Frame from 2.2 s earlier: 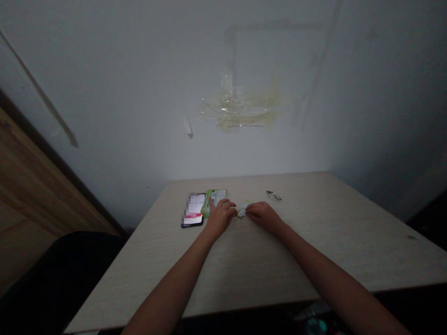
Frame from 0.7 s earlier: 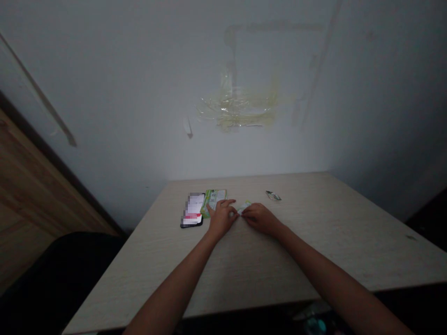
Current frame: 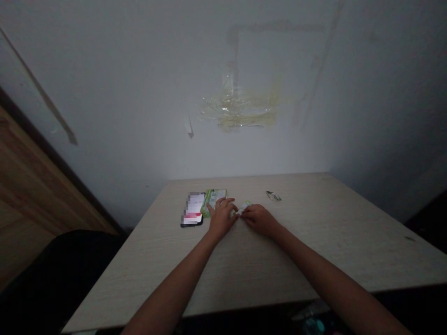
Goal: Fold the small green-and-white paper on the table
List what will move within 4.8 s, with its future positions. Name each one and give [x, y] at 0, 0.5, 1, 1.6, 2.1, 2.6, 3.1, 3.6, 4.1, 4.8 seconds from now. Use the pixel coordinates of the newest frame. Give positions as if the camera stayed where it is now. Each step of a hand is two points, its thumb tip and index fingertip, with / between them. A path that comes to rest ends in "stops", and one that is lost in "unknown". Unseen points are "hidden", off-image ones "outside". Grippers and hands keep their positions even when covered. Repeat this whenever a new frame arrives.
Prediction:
right hand: [245, 219]/[240, 219] [247, 216]/[242, 214] [247, 216]/[242, 215] [245, 216]/[241, 214] [246, 216]/[242, 215] [244, 216]/[242, 215] [246, 215]/[243, 216] [247, 215]/[242, 216] [247, 216]/[242, 216] [252, 208]/[246, 207]

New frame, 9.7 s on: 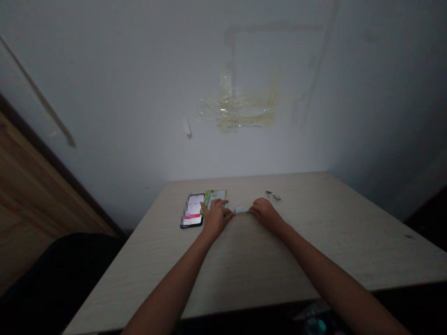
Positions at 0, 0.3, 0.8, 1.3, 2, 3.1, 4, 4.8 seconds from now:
left hand: [233, 214]/[233, 215] [233, 212]/[233, 215] [234, 211]/[233, 212] [234, 211]/[231, 211] [234, 210]/[233, 211] [242, 219]/[245, 216] stops
right hand: [250, 210]/[250, 212] [249, 213]/[249, 213] [249, 211]/[250, 211] [249, 211]/[251, 211] [248, 210]/[251, 210] [253, 207]/[253, 202] [247, 212]/[248, 209] [249, 209]/[251, 208]

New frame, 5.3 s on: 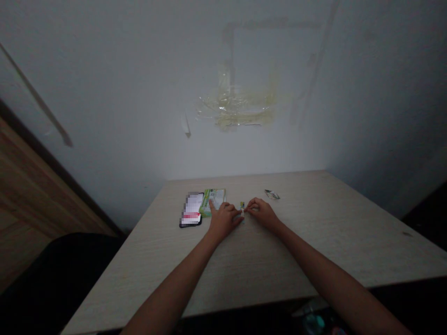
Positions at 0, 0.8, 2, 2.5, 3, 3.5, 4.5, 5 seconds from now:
right hand: [248, 210]/[249, 207] [249, 206]/[247, 204] [245, 209]/[247, 206] [245, 212]/[247, 205] [245, 217]/[247, 206] [245, 222]/[245, 206] [247, 215]/[246, 214] [248, 210]/[246, 209]

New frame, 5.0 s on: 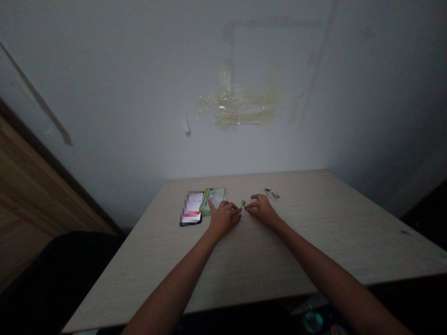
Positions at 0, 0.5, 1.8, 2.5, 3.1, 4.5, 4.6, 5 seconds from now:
right hand: [247, 208]/[246, 208] [248, 204]/[246, 202] [246, 208]/[248, 202] [245, 217]/[247, 203] [245, 219]/[247, 204] [248, 203]/[246, 201] stops

